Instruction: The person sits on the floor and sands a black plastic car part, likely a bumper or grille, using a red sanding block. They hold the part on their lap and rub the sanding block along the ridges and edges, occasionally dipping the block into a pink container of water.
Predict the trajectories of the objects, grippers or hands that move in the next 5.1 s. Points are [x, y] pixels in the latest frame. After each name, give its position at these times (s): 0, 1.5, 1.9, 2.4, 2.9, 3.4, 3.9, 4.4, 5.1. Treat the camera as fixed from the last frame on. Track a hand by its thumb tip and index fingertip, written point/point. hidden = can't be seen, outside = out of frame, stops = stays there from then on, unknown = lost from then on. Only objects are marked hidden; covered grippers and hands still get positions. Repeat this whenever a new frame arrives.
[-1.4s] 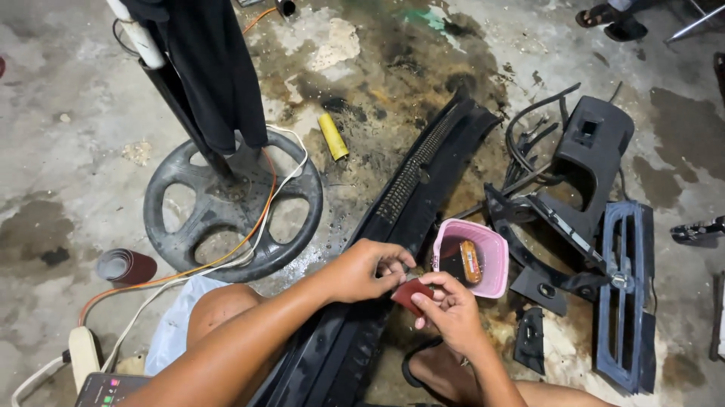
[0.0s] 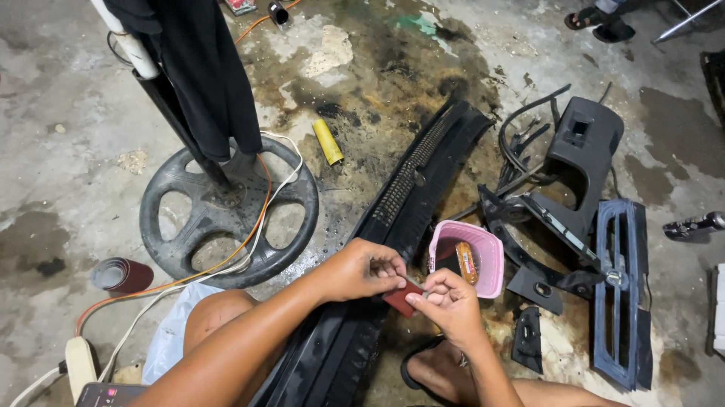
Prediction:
red sandpaper piece: [402, 298] [401, 295] [404, 278] [407, 279] [404, 278] [443, 261] [458, 268] [460, 267] [411, 278]
long black plastic cowl panel: [379, 243] [379, 243] [379, 243] [379, 243] [379, 243] [380, 256] [375, 263] [382, 258] [388, 258]
left hand: [405, 286]/[404, 282] [406, 280]/[407, 283] [408, 284]/[404, 284] [408, 281]/[384, 289] [405, 265]/[406, 281] [384, 243]/[366, 207] [377, 257]/[360, 226] [369, 244]/[358, 225] [376, 247]/[364, 225]
right hand: [411, 298]/[425, 292] [406, 289]/[418, 292] [409, 286]/[409, 286] [410, 289]/[421, 291] [409, 282]/[419, 289] [444, 266]/[444, 256] [452, 270]/[453, 261] [453, 261]/[457, 262] [411, 282]/[407, 270]

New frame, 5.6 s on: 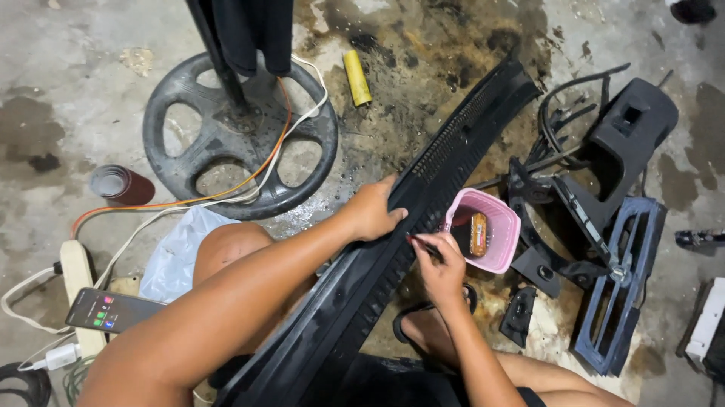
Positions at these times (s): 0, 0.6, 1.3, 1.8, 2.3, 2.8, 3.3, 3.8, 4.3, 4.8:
red sandpaper piece: [421, 244] [421, 248] [423, 257] [425, 268] [421, 253] [422, 247] [424, 253] [424, 262] [422, 258] [418, 248]
right hand: [415, 245]/[418, 239] [410, 247]/[415, 242] [421, 253]/[421, 249] [418, 261]/[417, 251] [416, 251]/[414, 243] [416, 247]/[413, 243] [415, 250]/[413, 246] [413, 255]/[410, 244] [414, 250]/[412, 240] [409, 246]/[407, 236]

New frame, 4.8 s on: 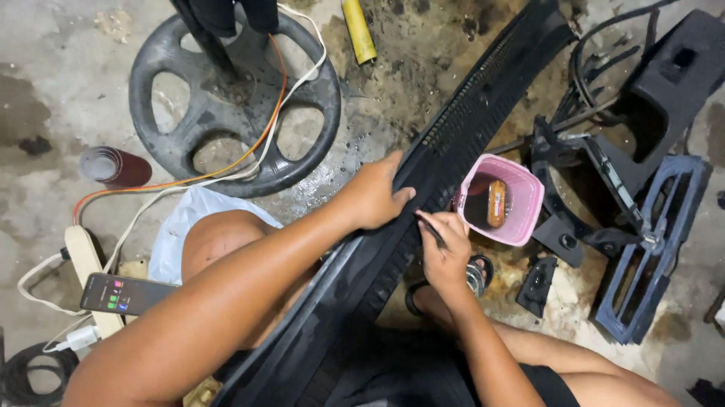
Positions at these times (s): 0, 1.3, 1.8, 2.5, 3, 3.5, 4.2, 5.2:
red sandpaper piece: [431, 227] [443, 243] [435, 242] [427, 232] [433, 238] [432, 241] [431, 254] [426, 251]
left hand: [412, 190]/[401, 158] [415, 192]/[403, 158] [419, 201]/[403, 159] stops
right hand: [420, 225]/[418, 214] [434, 242]/[431, 238] [420, 233]/[433, 243] [413, 230]/[435, 242] [417, 235]/[437, 244] [414, 236]/[440, 250] [424, 248]/[427, 246] [418, 244]/[413, 232]

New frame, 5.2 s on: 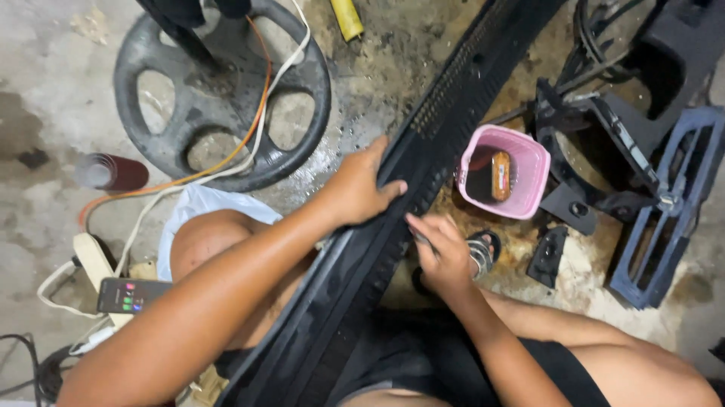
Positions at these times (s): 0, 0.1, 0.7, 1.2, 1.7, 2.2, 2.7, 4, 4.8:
red sandpaper piece: [420, 235] [420, 239] [415, 229] [460, 224] [485, 179] [483, 179] [450, 225] [435, 225] [440, 234]
long black plastic cowl panel: [402, 193] [398, 196] [401, 195] [396, 200] [408, 189] [411, 180] [409, 190] [411, 181] [419, 183]
left hand: [404, 185]/[388, 142] [403, 185]/[387, 143] [404, 188]/[391, 147] [397, 187]/[377, 143] [416, 180]/[390, 139] [415, 170]/[391, 142] [414, 177]/[387, 144] [425, 209]/[427, 199] [436, 237]/[458, 235]
right hand: [412, 228]/[406, 217] [414, 231]/[408, 221] [411, 228]/[404, 216] [455, 221]/[454, 210] [478, 178]/[482, 172] [481, 175]/[477, 173] [448, 220]/[442, 211] [446, 233]/[441, 204] [461, 231]/[450, 218]

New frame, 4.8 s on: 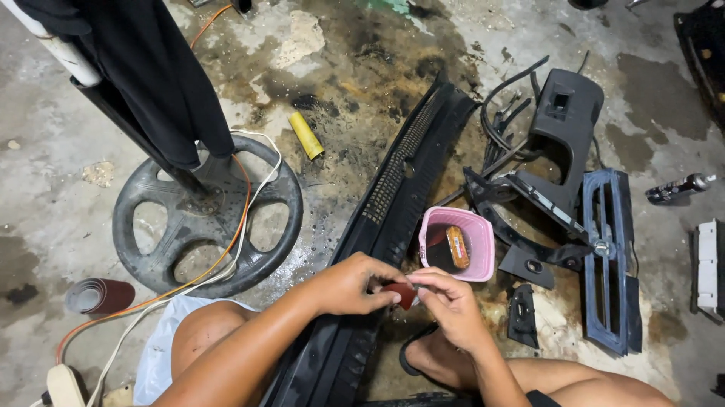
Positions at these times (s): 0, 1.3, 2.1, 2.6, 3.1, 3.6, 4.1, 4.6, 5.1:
red sandpaper piece: [401, 294] [398, 288] [401, 302] [399, 290] [397, 305] [397, 296] [400, 296] [411, 281] [443, 270]
left hand: [397, 295]/[414, 290] [397, 275]/[400, 272] [403, 282]/[419, 264] [399, 279]/[400, 272] [399, 293]/[396, 296] [399, 292]/[392, 287] [397, 286]/[399, 281] [409, 291]/[404, 271] [389, 269]/[391, 254]
right hand: [420, 290]/[408, 280] [403, 288]/[420, 287] [386, 296]/[390, 304] [407, 289]/[407, 277] [409, 296]/[412, 294] [411, 293]/[420, 294] [411, 291]/[405, 276] [426, 286]/[427, 276] [424, 273]/[431, 264]

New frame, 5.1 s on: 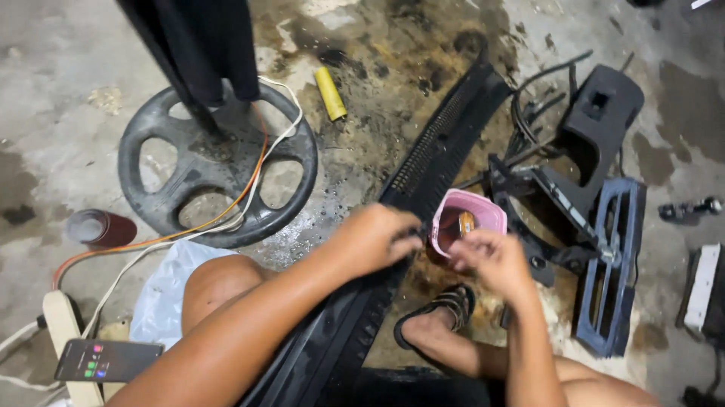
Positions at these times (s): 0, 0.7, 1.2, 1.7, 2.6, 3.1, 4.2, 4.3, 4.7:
red sandpaper piece: [462, 252] [452, 234] [415, 282] [405, 289] [405, 290] [406, 295] [392, 303] [389, 303] [391, 293]
left hand: [416, 243]/[419, 228] [395, 238]/[370, 198] [393, 250]/[373, 211] [389, 247]/[371, 210] [389, 249]/[372, 208] [392, 247]/[374, 204] [395, 248]/[374, 203] [395, 248]/[374, 201] [393, 248]/[376, 208]
right hand: [442, 253]/[450, 245] [448, 239]/[446, 233] [414, 281]/[410, 273] [393, 287]/[399, 281] [389, 285]/[398, 291] [392, 287]/[402, 295] [394, 311]/[392, 300] [394, 314]/[390, 301] [399, 300]/[390, 283]

